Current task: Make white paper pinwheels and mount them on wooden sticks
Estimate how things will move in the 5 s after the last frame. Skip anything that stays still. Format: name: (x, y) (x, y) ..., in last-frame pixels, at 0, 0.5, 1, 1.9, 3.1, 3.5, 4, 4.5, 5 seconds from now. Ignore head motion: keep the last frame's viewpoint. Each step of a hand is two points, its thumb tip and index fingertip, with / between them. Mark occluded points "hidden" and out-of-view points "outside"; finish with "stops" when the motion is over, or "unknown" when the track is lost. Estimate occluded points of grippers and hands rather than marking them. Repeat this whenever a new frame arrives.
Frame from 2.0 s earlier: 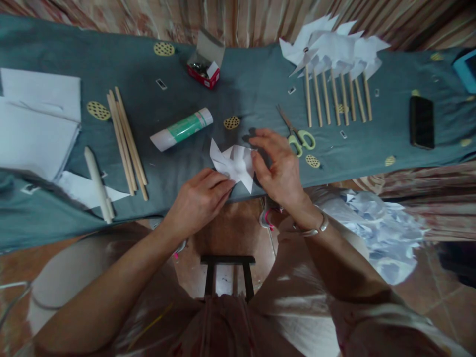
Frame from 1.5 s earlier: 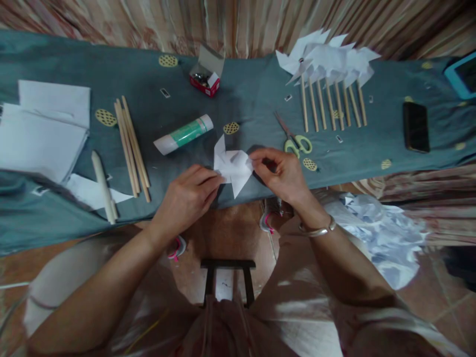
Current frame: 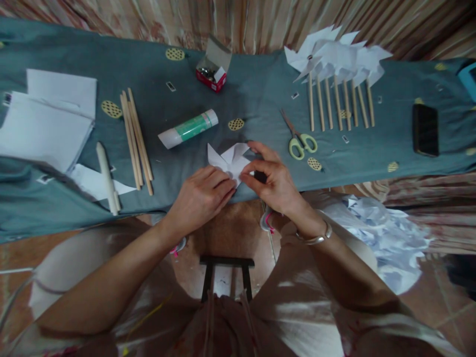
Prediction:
white paper pinwheel: (231, 165) (229, 164) (229, 164) (228, 163) (225, 164) (225, 162) (217, 163) (214, 162) (212, 154)
left hand: (234, 189)/(235, 187) (233, 190)/(235, 186) (233, 190)/(234, 186) (233, 189)/(234, 189) (210, 172)/(209, 173) (209, 165)/(206, 156) (222, 165)/(218, 158) (222, 171)/(216, 160) (214, 162)/(209, 149)
right hand: (242, 177)/(241, 177) (236, 172)/(238, 175) (235, 171)/(237, 174) (236, 171)/(229, 167) (238, 180)/(227, 172) (237, 174)/(226, 170) (226, 182)/(216, 169) (219, 192)/(212, 168) (269, 144)/(260, 112)

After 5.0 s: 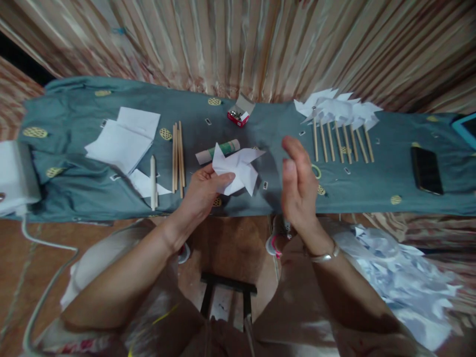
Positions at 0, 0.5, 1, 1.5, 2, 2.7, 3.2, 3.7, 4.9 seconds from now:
white paper pinwheel: (237, 170) (241, 174) (241, 176) (237, 170) (235, 161) (236, 160) (238, 159) (235, 160) (240, 165)
left hand: (239, 175)/(235, 166) (241, 179)/(237, 171) (243, 182)/(239, 170) (239, 176)/(234, 165) (242, 168)/(235, 162) (244, 169)/(236, 162) (242, 166)/(238, 165) (239, 165)/(235, 167) (246, 172)/(241, 170)
right hand: (281, 166)/(275, 145) (256, 175)/(252, 176) (249, 186)/(249, 184) (255, 170)/(258, 177) (238, 177)/(244, 182) (239, 172)/(246, 183) (241, 171)/(247, 183) (241, 177)/(246, 174) (244, 176)/(245, 181)

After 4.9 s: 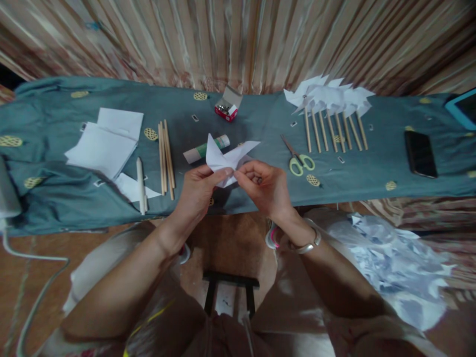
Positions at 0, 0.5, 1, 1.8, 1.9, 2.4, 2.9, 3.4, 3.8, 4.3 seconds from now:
white paper pinwheel: (228, 162) (229, 162) (221, 156) (234, 162) (234, 164) (236, 168) (232, 164) (236, 173) stops
left hand: (235, 170)/(230, 167) (234, 170)/(230, 166) (226, 161)/(222, 160) (235, 168)/(233, 166) (235, 169)/(234, 167) (236, 172)/(234, 169) (233, 170)/(230, 166) (237, 176)/(235, 174) (240, 180)/(238, 178) (241, 179)/(240, 175)
right hand: (234, 173)/(236, 178) (234, 173)/(236, 179) (252, 158)/(253, 169) (253, 158)/(245, 163) (250, 162)/(244, 165) (243, 174)/(244, 172) (261, 160)/(263, 159) (254, 179)/(246, 174) (249, 183)/(246, 182) (250, 180)/(242, 179)

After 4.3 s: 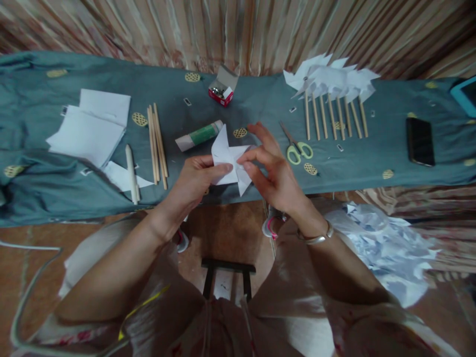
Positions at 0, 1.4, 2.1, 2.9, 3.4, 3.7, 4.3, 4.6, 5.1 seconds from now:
white paper pinwheel: (232, 163) (234, 164) (236, 165) (237, 164) (233, 152) (227, 144) (224, 142) (224, 142) (218, 142)
left hand: (235, 167)/(234, 163) (239, 169)/(236, 168) (240, 170)/(238, 169) (242, 169)/(237, 170) (236, 155)/(232, 152) (231, 145)/(227, 146) (227, 143)/(223, 145) (226, 145)/(221, 147) (221, 142)/(219, 145)
right hand: (245, 167)/(236, 167) (243, 168)/(242, 170) (244, 169)/(244, 171) (244, 169)/(243, 171) (257, 144)/(265, 127) (247, 134)/(237, 148) (238, 134)/(234, 145) (238, 134)/(234, 144) (233, 133)/(233, 147)

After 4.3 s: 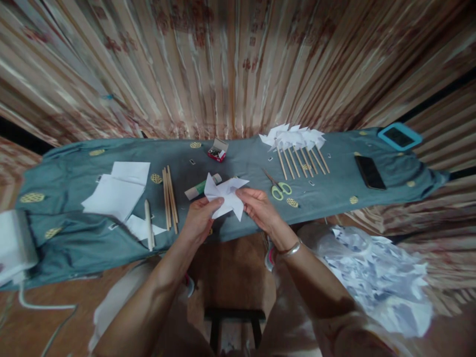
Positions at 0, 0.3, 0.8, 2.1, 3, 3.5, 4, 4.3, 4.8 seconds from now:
white paper pinwheel: (226, 196) (226, 196) (222, 196) (202, 185) (203, 182) (202, 182) (210, 182) (214, 182) (217, 183)
small metal thumbtack: hidden hidden hidden hidden hidden (227, 156) (239, 190) (243, 186) (242, 194)
left hand: (229, 198)/(225, 197) (228, 199)/(223, 198) (224, 197)/(222, 197) (203, 186)/(201, 187) (205, 184)/(203, 185) (203, 185)/(200, 183) (212, 186)/(208, 184) (216, 185)/(212, 184) (217, 188)/(215, 187)
right hand: (235, 193)/(233, 196) (235, 193)/(233, 196) (232, 191)/(232, 197) (211, 151)/(214, 153) (218, 149)/(218, 150) (228, 154)/(227, 159) (240, 190)/(237, 193) (244, 187)/(241, 189) (242, 195)/(240, 197)

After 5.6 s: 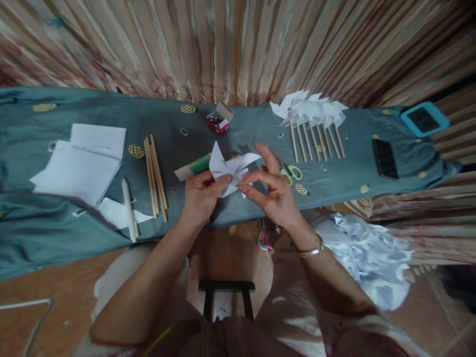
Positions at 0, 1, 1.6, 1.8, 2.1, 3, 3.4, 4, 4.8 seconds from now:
white paper pinwheel: (231, 173) (236, 176) (236, 177) (236, 177) (236, 177) (235, 179) (234, 180) (234, 180) (238, 180)
left hand: (232, 176)/(231, 173) (240, 182)/(236, 180) (241, 181)/(237, 180) (240, 182)/(237, 181) (241, 182)/(236, 181) (239, 184)/(235, 181) (241, 185)/(235, 180) (241, 182)/(235, 178) (242, 185)/(235, 182)
right hand: (241, 186)/(241, 187) (242, 184)/(241, 185) (241, 185)/(241, 186) (240, 185)/(241, 186) (240, 186)/(243, 186) (238, 186)/(240, 186) (238, 187)/(241, 188) (240, 184)/(244, 170) (241, 186)/(240, 182)

